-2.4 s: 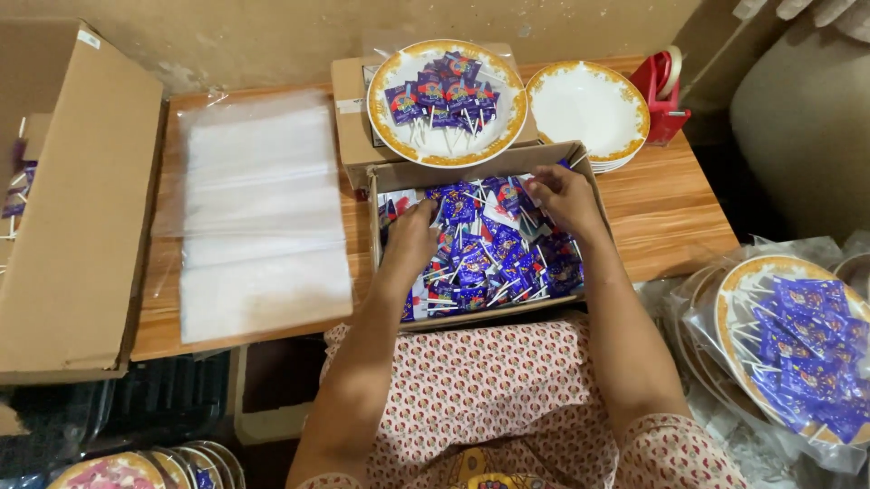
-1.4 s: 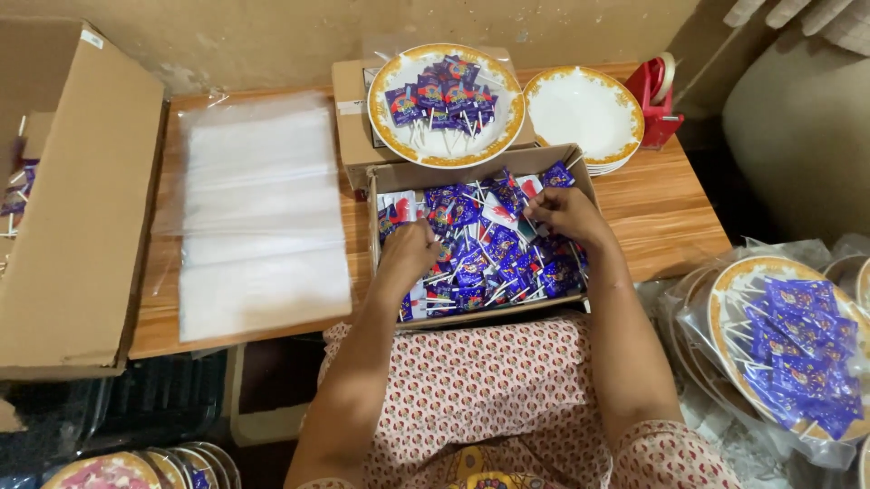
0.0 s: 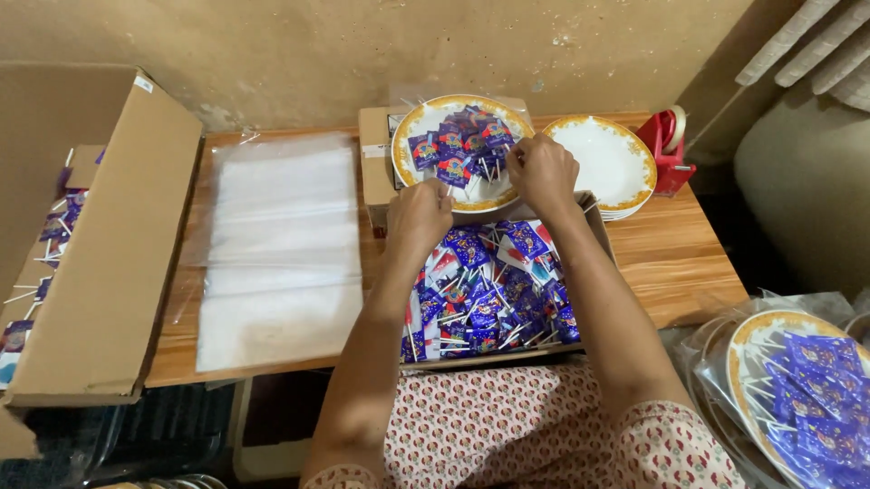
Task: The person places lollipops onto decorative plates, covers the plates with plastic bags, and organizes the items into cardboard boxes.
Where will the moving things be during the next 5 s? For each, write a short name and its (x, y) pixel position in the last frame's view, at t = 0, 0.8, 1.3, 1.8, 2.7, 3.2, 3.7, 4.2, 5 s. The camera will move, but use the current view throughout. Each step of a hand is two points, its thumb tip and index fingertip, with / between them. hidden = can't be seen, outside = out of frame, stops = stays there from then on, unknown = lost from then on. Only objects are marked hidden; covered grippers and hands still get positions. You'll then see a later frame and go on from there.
purple wrapped lollipop: (453, 171) (430, 156) stops
purple wrapped lollipop: (498, 139) (491, 157) stops
left hand: (448, 201)/(445, 201) (462, 167)/(451, 166) (439, 183)/(446, 172) (446, 235)/(451, 226) (471, 278)/(460, 277) (451, 259)/(450, 260) stops
right hand: (517, 159)/(518, 158) (492, 170)/(499, 166) (507, 172)/(504, 163) (542, 223)/(533, 225) (518, 250)/(514, 229) (535, 231)/(531, 223) (529, 230)/(522, 224) (523, 239)/(528, 236) (557, 237)/(558, 232)

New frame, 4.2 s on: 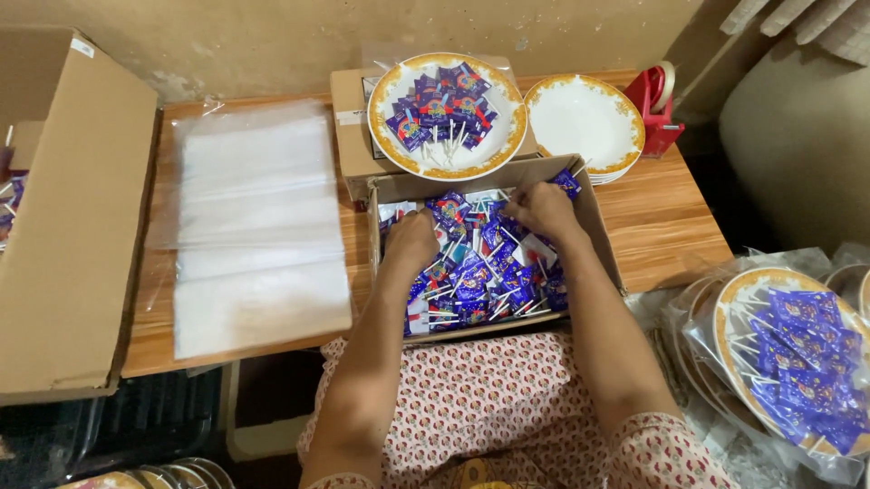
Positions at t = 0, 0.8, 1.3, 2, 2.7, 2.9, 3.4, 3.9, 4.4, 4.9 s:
purple wrapped lollipop: hidden hidden (451, 187) (442, 138) (438, 108) stops
purple wrapped lollipop: hidden (540, 202) (503, 144) (494, 98) (485, 104) stops
left hand: (425, 237)/(429, 233) (428, 238)/(430, 236) (420, 228)/(425, 231) (431, 178)/(431, 179) (444, 133)/(440, 133) (432, 124)/(426, 127) (443, 240)/(447, 235) (446, 244)/(443, 216) (465, 245)/(478, 224) (456, 241)/(470, 244)
right hand: (509, 212)/(514, 208) (544, 208)/(544, 203) (522, 169)/(528, 165) (516, 117)/(518, 118) (493, 122)/(500, 125) (508, 119)/(511, 118) (530, 204)/(530, 209) (528, 233)/(530, 210) (505, 219)/(496, 208) (535, 228)/(530, 228)

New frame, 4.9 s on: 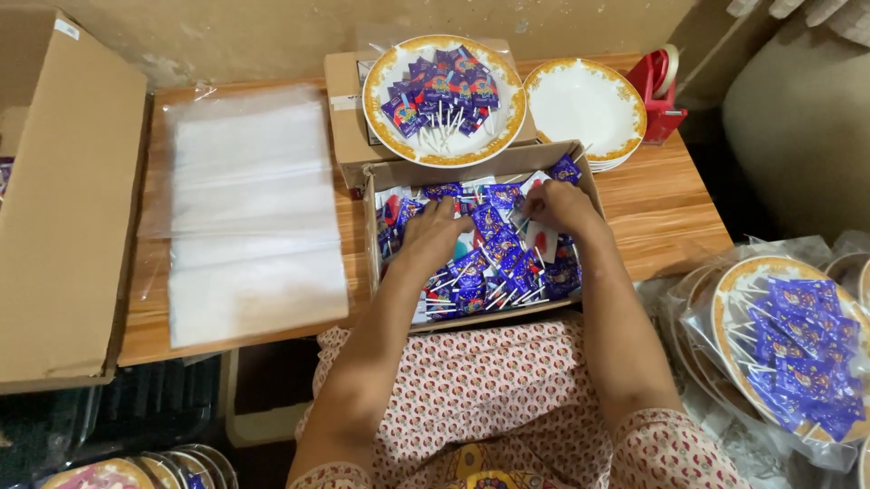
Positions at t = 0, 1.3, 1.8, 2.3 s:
purple wrapped lollipop: hidden (459, 195) (457, 195) (420, 136)
purple wrapped lollipop: hidden (498, 183) (506, 186) (481, 129)
left hand: (454, 229)/(468, 232) (436, 209)/(433, 208) (430, 219)/(432, 214) (408, 176)/(407, 163)
right hand: (533, 216)/(529, 215) (515, 201)/(517, 189) (542, 200)/(547, 198) (505, 147)/(508, 145)

